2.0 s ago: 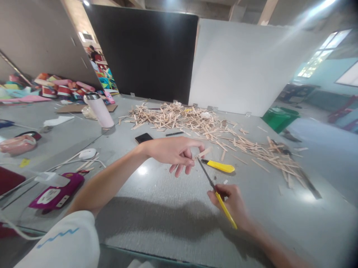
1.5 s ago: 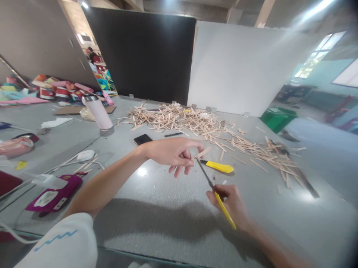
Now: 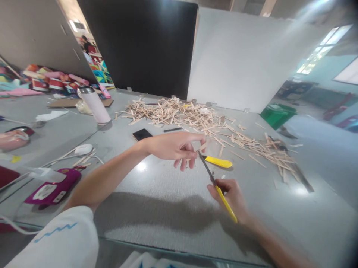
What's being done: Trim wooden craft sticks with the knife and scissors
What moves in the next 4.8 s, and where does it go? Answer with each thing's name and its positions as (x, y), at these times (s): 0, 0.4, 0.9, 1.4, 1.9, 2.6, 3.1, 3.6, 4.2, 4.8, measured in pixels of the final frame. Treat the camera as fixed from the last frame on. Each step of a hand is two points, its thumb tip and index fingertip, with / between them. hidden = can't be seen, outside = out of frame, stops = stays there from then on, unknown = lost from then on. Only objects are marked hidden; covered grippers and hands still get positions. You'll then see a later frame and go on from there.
scissors with yellow and red handles: (216, 186) (216, 185) (215, 185) (216, 182) (222, 173) (210, 183) (208, 183) (216, 177) (217, 186) (219, 182)
wooden craft stick propeller with thin shaft: (200, 150) (200, 150) (200, 148) (203, 147) (190, 140) (203, 133) (195, 133) (209, 124) (208, 136) (205, 144)
left hand: (203, 158)/(201, 155) (200, 155)/(200, 153) (199, 157)/(199, 153) (202, 153)/(202, 158) (189, 148)/(188, 149) (205, 140)/(202, 135) (201, 141)/(198, 136) (207, 132)/(205, 135) (207, 144)/(204, 146) (206, 149)/(197, 153)
right hand: (208, 186)/(221, 197) (207, 185)/(221, 196) (207, 185)/(221, 196) (206, 183)/(219, 194) (213, 173)/(215, 185) (204, 184)/(214, 195) (202, 187)/(214, 196) (208, 180)/(214, 191) (207, 189)/(216, 201) (209, 185)/(213, 196)

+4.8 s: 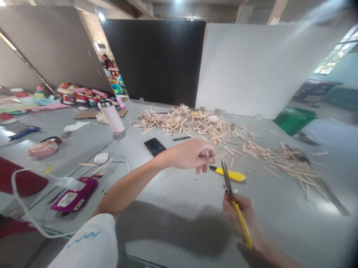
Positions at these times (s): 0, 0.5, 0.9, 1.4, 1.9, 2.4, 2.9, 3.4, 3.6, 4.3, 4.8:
scissors with yellow and red handles: (231, 196) (230, 199) (232, 199) (231, 198) (232, 201) (233, 205) (232, 205) (230, 202) (231, 202) (232, 204) (230, 198)
wooden craft stick propeller with thin shaft: (216, 157) (219, 161) (221, 161) (219, 159) (221, 162) (225, 165) (223, 164) (220, 165) (220, 164) (224, 165) (222, 158)
left hand: (217, 162)/(208, 166) (224, 168)/(212, 172) (228, 171)/(216, 174) (223, 167)/(221, 170) (229, 168)/(225, 170) (231, 170)/(230, 174) (236, 161)/(228, 176) (237, 162)/(226, 174) (236, 162)/(222, 172) (236, 159)/(228, 172) (225, 167)/(225, 165)
right hand: (220, 198)/(224, 211) (220, 199)/(228, 214) (221, 199)/(231, 213) (221, 198)/(233, 212) (221, 200)/(232, 215) (223, 203)/(237, 218) (221, 201)/(232, 216) (220, 200)/(232, 215) (221, 200)/(233, 215) (221, 200)/(233, 215) (219, 195)/(233, 212)

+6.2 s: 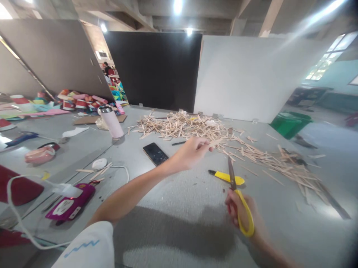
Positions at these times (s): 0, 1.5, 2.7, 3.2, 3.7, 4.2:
scissors with yellow and red handles: (234, 189) (233, 187) (221, 210) (221, 208) (226, 210) (242, 191)
wooden craft stick propeller with thin shaft: (212, 144) (214, 150) (212, 154) (208, 137) (211, 139) (211, 142)
left hand: (207, 147)/(211, 155) (210, 153)/(213, 158) (218, 157)/(212, 163) (206, 145)/(210, 146) (207, 146)/(213, 148) (209, 151)/(215, 151)
right hand: (226, 187)/(228, 205) (226, 183)/(222, 196) (213, 214)/(222, 226) (214, 211)/(219, 221) (217, 210)/(220, 219) (235, 190)/(225, 196)

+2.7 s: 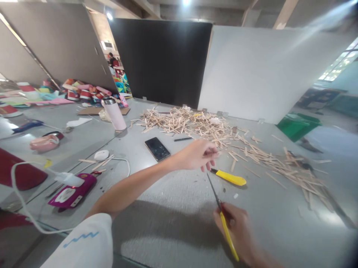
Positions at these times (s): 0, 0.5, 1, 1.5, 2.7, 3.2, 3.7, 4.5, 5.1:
scissors with yellow and red handles: (220, 208) (220, 207) (226, 210) (244, 192) (228, 198) (233, 205) (232, 202) (229, 194) (229, 202)
wooden craft stick propeller with thin shaft: (215, 153) (213, 134) (215, 137) (215, 140) (218, 146) (219, 144) (218, 146) (220, 157) (222, 162)
left hand: (221, 156)/(215, 161) (210, 143)/(214, 144) (211, 144)/(217, 147) (213, 149)/(218, 149) (219, 151)/(216, 156) (215, 152)/(217, 152) (216, 156)/(217, 152) (219, 161)/(213, 163) (220, 166)/(222, 167)
right hand: (212, 212)/(220, 224) (213, 209)/(218, 220) (217, 208)/(219, 218) (237, 190)/(225, 195) (222, 196)/(218, 211) (225, 213)/(220, 220) (226, 203)/(219, 215) (226, 194)/(217, 213) (221, 204)/(220, 221)

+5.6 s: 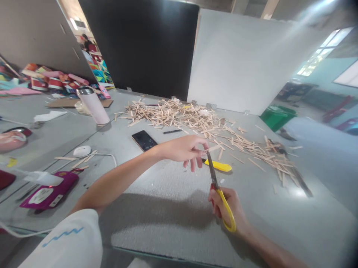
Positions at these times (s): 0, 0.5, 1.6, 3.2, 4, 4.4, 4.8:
scissors with yellow and red handles: (216, 187) (217, 187) (216, 187) (228, 172) (229, 181) (219, 185) (218, 194)
wooden craft stick propeller with thin shaft: (208, 150) (209, 149) (208, 151) (194, 143) (203, 137) (205, 144) (206, 151)
left hand: (208, 155)/(207, 156) (208, 155)/(207, 155) (210, 157)/(207, 157) (191, 147)/(192, 149) (201, 141)/(202, 143) (202, 148)/(206, 150) (204, 154)/(208, 156)
right hand: (207, 187)/(210, 203) (207, 187)/(210, 203) (207, 187)/(216, 204) (225, 174)/(228, 189) (229, 183)/(226, 203) (214, 187)/(218, 205) (209, 195)/(219, 211)

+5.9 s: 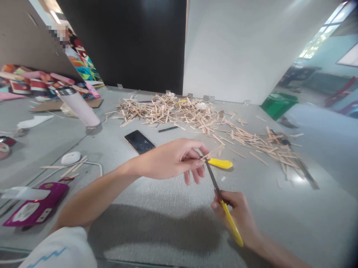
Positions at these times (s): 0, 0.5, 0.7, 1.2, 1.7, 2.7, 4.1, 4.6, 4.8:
scissors with yellow and red handles: (220, 198) (221, 197) (225, 199) (228, 202) (225, 198) (222, 193) stops
wooden craft stick propeller with thin shaft: (206, 156) (207, 157) (214, 158) (219, 162) (213, 159) (211, 149) (205, 151) (204, 154) (205, 155)
left hand: (206, 162)/(208, 162) (212, 160)/(211, 164) (220, 160)/(217, 163) (223, 162)/(224, 169) (220, 149)/(217, 164) (206, 161)/(204, 169) (204, 153)/(205, 154) (206, 155)/(203, 158) (206, 158)/(202, 161)
right hand: (207, 199)/(221, 213) (209, 197)/(225, 213) (210, 197)/(224, 213) (213, 197)/(229, 212) (212, 195)/(228, 210) (210, 188)/(228, 206) (216, 195)/(222, 222) (210, 197)/(222, 215) (210, 196)/(222, 214)

